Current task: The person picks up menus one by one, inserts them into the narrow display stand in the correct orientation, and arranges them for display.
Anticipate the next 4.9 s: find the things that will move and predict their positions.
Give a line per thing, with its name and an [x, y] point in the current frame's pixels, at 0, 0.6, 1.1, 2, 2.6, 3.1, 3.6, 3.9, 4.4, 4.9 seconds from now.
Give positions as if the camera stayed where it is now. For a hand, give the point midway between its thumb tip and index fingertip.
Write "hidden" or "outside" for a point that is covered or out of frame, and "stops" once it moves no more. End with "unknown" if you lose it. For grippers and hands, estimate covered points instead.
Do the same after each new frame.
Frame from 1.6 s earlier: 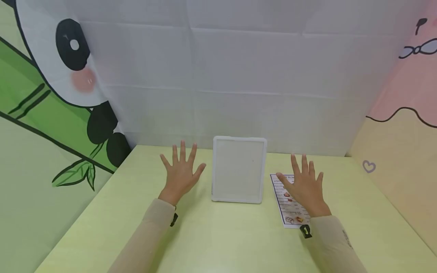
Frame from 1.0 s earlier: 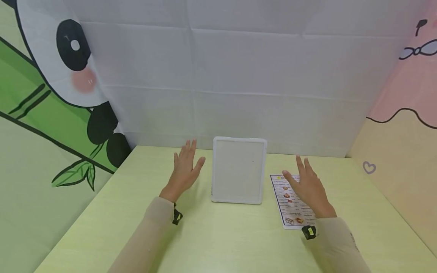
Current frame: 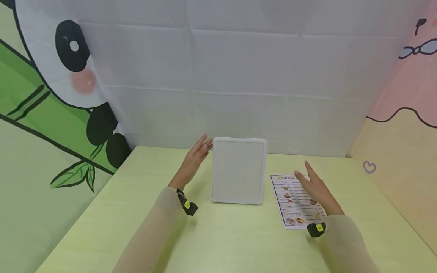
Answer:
left hand: [200, 140] [207, 142] [211, 144] [210, 147] stops
right hand: [294, 166] [297, 167] [296, 169] [293, 180] [288, 191] stops

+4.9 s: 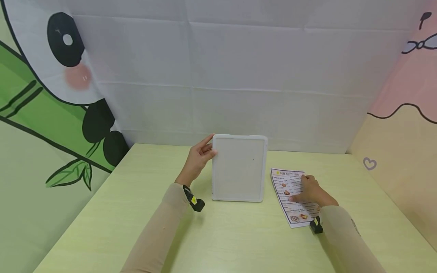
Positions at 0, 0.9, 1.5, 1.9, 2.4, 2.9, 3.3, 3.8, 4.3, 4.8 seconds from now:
right hand: [289, 186] [292, 185] [293, 185] [291, 183] [294, 182] [296, 179] [297, 179] [298, 177] [300, 174] [302, 171]

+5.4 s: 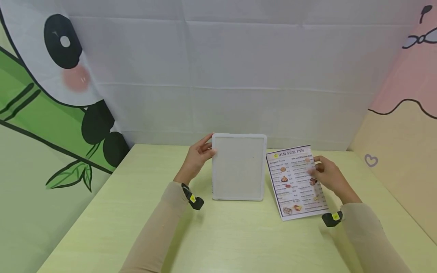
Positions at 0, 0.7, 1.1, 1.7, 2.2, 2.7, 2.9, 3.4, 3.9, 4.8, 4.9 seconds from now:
printed dim sum menu sheet: [297, 184] [295, 177] [297, 173] [294, 170] [292, 167] [288, 163] [285, 161] [281, 156] [277, 150] [267, 141] [267, 142]
right hand: [302, 166] [303, 162] [306, 158] [303, 156] [301, 153] [298, 150] [296, 148] [290, 146] [286, 143] [277, 139] [277, 139]

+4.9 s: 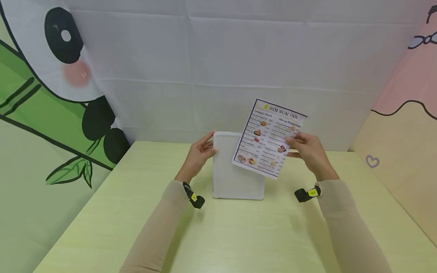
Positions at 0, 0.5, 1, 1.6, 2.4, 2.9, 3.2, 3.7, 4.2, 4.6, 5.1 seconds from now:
printed dim sum menu sheet: [268, 140] [266, 133] [262, 128] [260, 119] [259, 111] [257, 106] [255, 101] [256, 94] stops
left hand: [210, 141] [210, 140] [210, 141] [210, 140] [211, 142] [211, 142] [211, 142] [211, 142] [212, 146] stops
right hand: [278, 137] [276, 132] [271, 128] [270, 120] [268, 114] [267, 109] [266, 106] [266, 100] stops

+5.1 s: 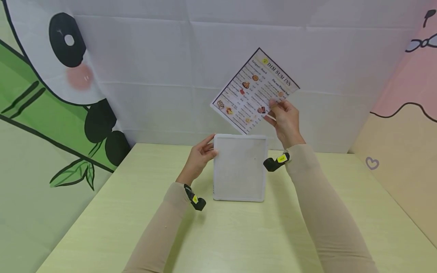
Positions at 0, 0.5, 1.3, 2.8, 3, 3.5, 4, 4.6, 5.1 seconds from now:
printed dim sum menu sheet: [254, 93] [253, 95] [253, 98] [253, 106] [252, 106] [252, 108] [252, 110] stops
right hand: [263, 98] [263, 100] [262, 103] [262, 109] stops

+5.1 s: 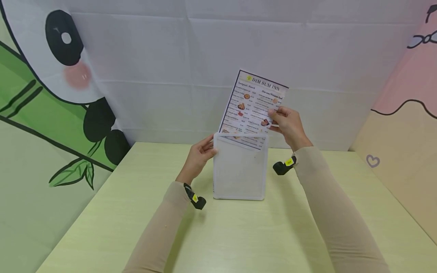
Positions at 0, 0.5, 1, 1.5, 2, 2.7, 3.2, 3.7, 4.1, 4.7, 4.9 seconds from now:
printed dim sum menu sheet: [251, 111] [250, 114] [249, 116] [250, 116] [248, 118] [247, 121] [247, 121] [247, 122] stops

